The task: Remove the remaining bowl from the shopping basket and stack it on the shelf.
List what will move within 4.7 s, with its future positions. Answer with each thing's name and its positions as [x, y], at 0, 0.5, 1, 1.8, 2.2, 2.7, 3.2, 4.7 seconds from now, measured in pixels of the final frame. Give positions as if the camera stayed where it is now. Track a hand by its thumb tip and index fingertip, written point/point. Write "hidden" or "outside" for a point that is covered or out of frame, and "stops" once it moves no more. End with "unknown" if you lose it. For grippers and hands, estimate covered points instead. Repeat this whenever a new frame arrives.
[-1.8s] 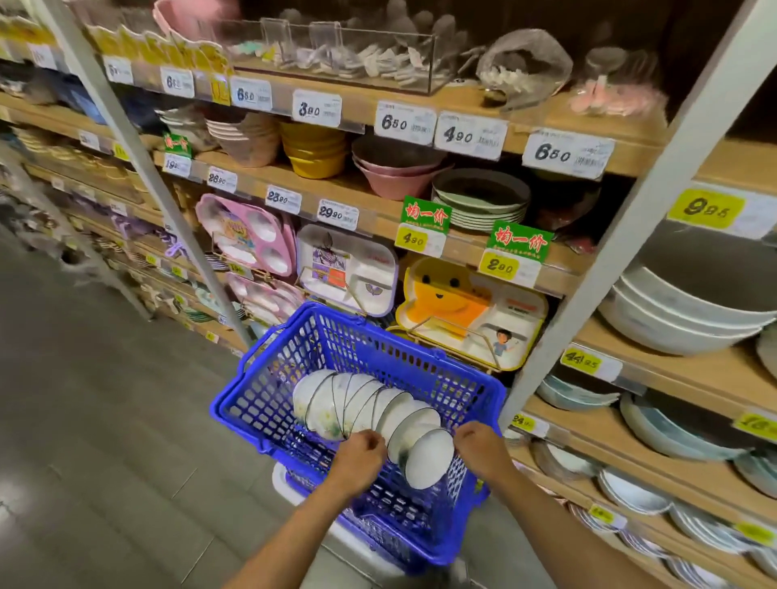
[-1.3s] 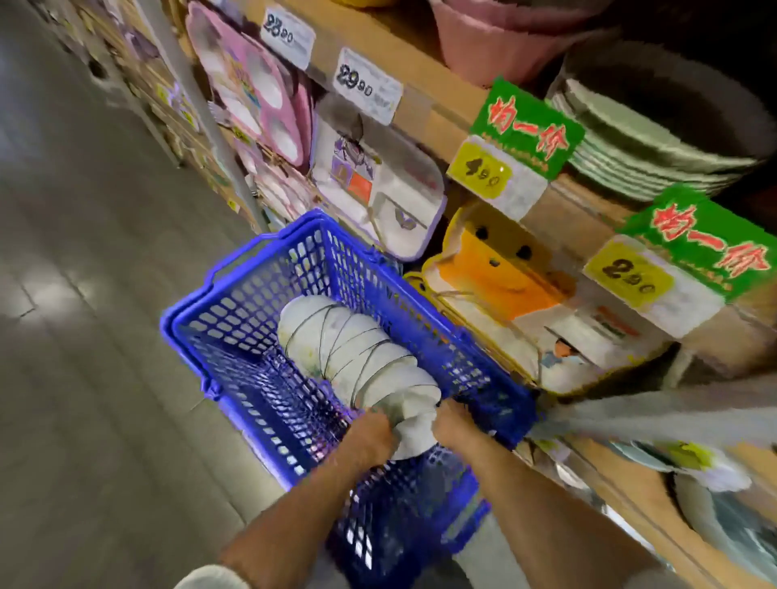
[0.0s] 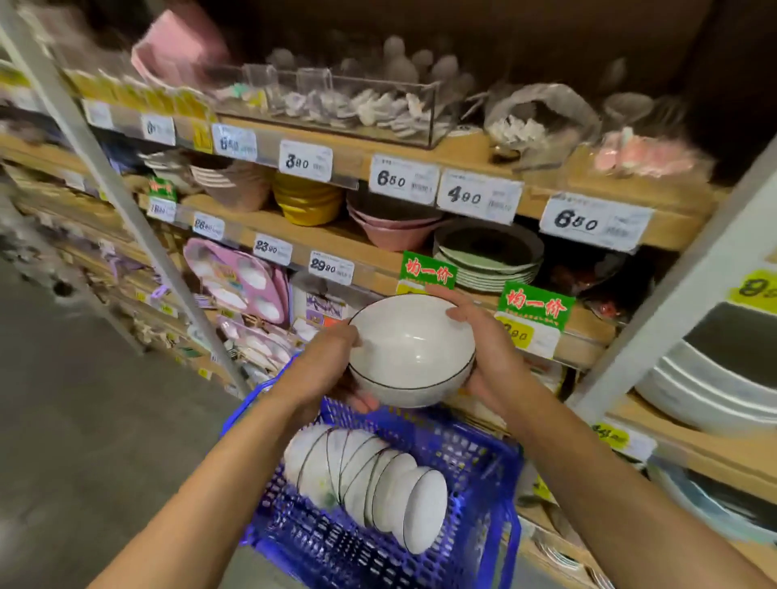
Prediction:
white floral bowl with dark rim: [412, 350] [548, 293] outside outside outside outside outside hidden
left hand: [356, 341]/[377, 344] [466, 216]/[470, 177] outside outside unknown
right hand: [443, 316]/[424, 291] [622, 263]/[595, 206] outside unknown

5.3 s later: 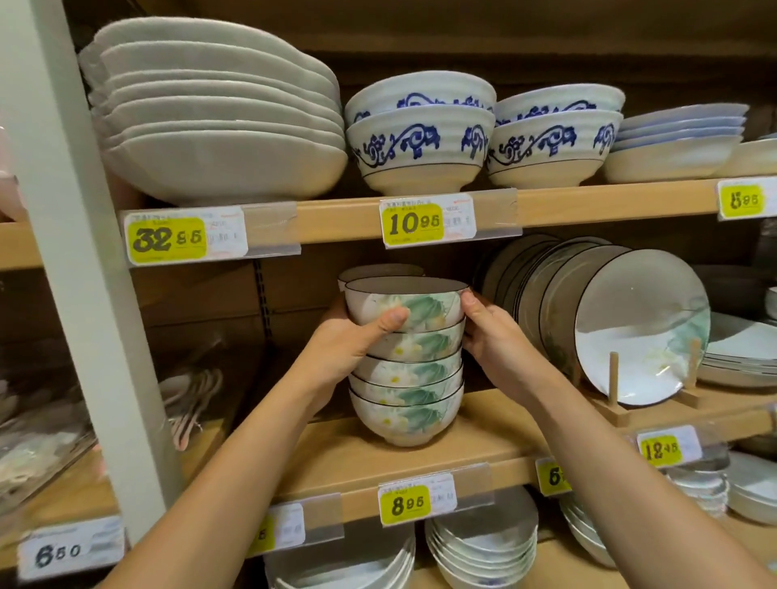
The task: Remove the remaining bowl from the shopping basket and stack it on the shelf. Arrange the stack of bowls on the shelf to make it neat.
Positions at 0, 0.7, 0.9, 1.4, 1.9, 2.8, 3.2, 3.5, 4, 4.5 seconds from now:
left hand: [410, 316]/[402, 321] [395, 315]/[370, 317] [400, 315]/[366, 311] [400, 309]/[360, 305] [312, 357]/[294, 337] unknown
right hand: [452, 293]/[428, 293] [448, 291]/[417, 295] [456, 289]/[422, 297] [462, 291]/[421, 302] [495, 317]/[476, 295] outside outside outside outside [392, 468]/[364, 464]

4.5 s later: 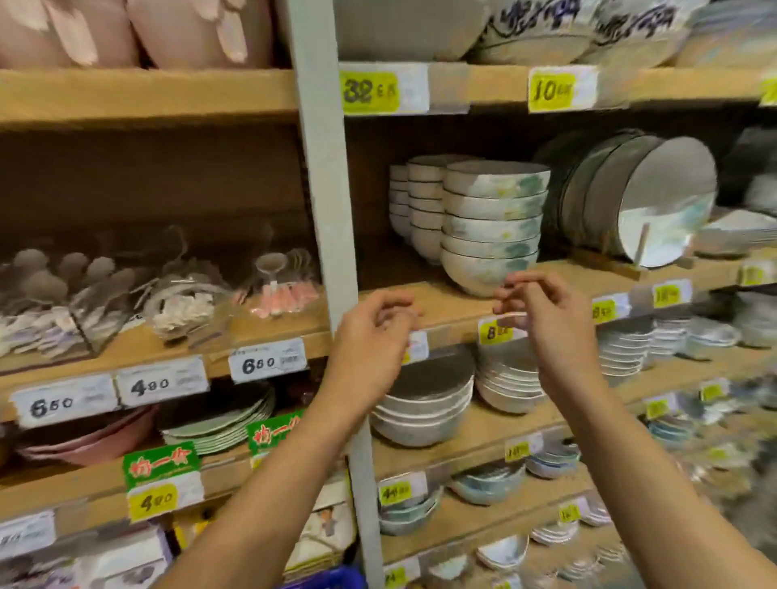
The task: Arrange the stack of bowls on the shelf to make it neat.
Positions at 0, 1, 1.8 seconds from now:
white floral bowl with dark rim: [497, 180] [481, 182] [526, 180]
stack of large floral bowls: [490, 243] [473, 251] [520, 249]
left hand: [407, 310]/[422, 299] [514, 195]/[467, 210] [566, 198]/[518, 200]
right hand: [519, 288]/[505, 283] [540, 184]/[505, 195] [601, 184]/[560, 193]

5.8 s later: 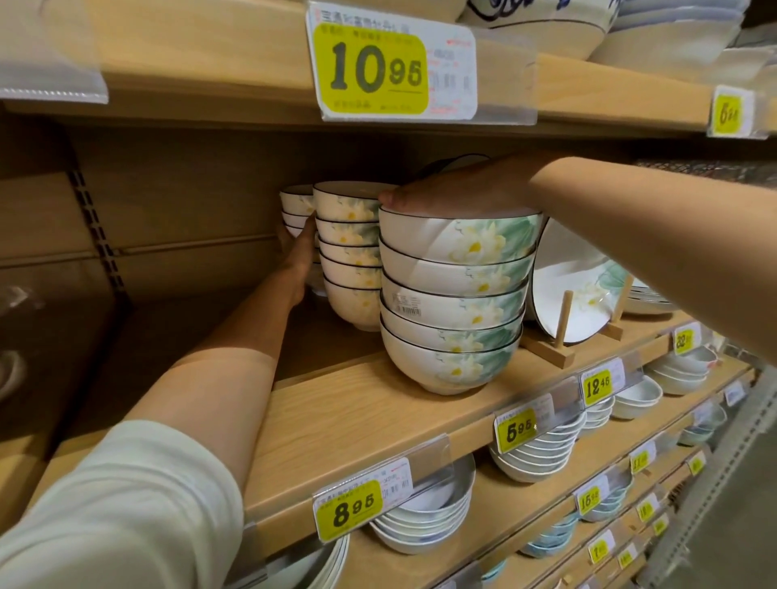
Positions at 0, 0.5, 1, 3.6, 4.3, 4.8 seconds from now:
stack of large floral bowls: [452, 324] [452, 324] [452, 324] [452, 324] [452, 324] [470, 325]
stack of small white dark-rimmed bowls: hidden [303, 216] hidden hidden [310, 256] hidden

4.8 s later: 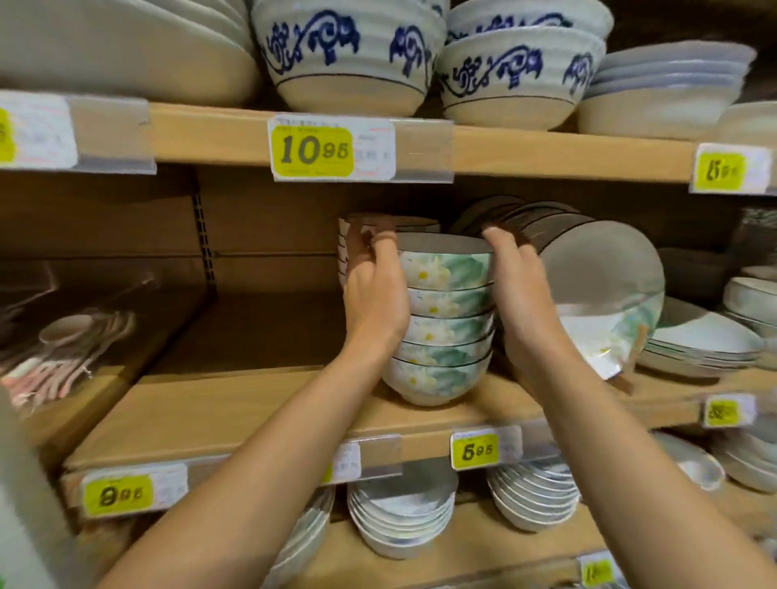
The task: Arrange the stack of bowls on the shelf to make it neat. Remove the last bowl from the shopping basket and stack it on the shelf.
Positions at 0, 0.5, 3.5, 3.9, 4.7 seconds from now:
left hand: [376, 225]/[391, 239] [376, 251]/[399, 261] outside outside outside
right hand: [488, 226]/[475, 243] [509, 241]/[452, 259] outside outside outside

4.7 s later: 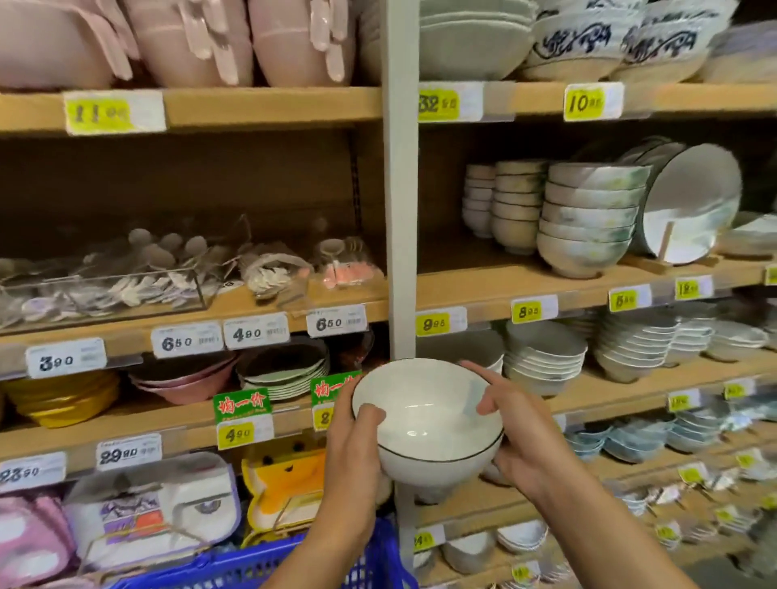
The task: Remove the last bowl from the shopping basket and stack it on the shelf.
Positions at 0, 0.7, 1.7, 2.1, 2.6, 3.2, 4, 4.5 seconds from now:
white floral bowl with dark rim: [427, 420] [526, 271] [466, 257] [463, 258] [466, 264] [468, 261] stops
left hand: [378, 412]/[380, 369] [490, 256]/[488, 231] [465, 252]/[426, 242] [446, 253]/[442, 244] [440, 250]/[425, 246] [445, 246]/[428, 242] [382, 471]/[410, 460] outside
right hand: [481, 416]/[453, 365] [571, 266]/[542, 233] [486, 237]/[479, 233] [491, 240]/[481, 231] [494, 244]/[487, 233] [501, 232]/[490, 234] [504, 399]/[489, 401] [375, 573]/[368, 587]

